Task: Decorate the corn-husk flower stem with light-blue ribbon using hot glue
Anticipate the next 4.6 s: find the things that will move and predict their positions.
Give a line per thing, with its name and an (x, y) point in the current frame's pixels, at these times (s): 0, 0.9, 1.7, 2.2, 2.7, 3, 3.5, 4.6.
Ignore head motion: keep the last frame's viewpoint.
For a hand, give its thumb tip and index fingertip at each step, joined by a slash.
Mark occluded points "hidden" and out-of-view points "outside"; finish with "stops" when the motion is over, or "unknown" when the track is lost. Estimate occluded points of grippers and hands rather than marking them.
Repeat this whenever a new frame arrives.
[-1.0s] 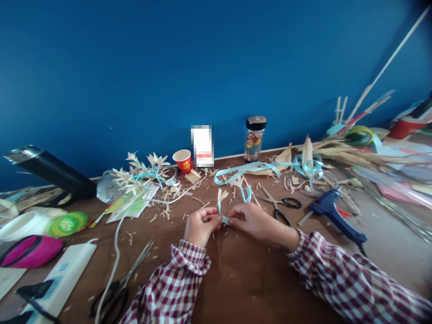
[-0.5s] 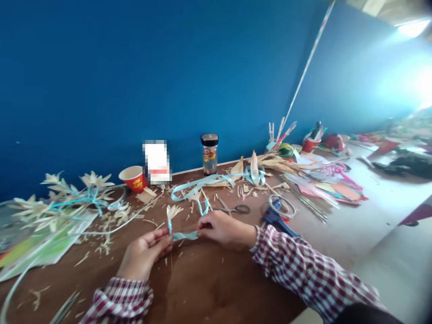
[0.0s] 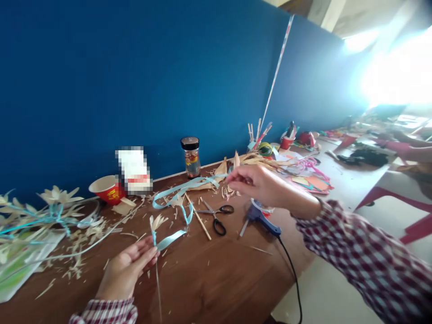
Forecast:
light-blue ribbon: (187, 214) (187, 216) (187, 218) (185, 219) (181, 219) (169, 234) (163, 247) (180, 209)
blue hot glue gun: (259, 216) (279, 188) (267, 187) (218, 211) (201, 211) (192, 211) (182, 219) (173, 233)
left hand: (158, 250)/(152, 238) (160, 248)/(153, 239) (162, 246)/(157, 242) (157, 246)/(153, 242) (153, 250)/(152, 247) (153, 247)/(150, 245) (156, 249)/(154, 248) (157, 258)/(157, 249)
right hand: (230, 186)/(227, 188) (284, 195)/(280, 194) (273, 192)/(265, 200) (222, 211)/(217, 221) unknown

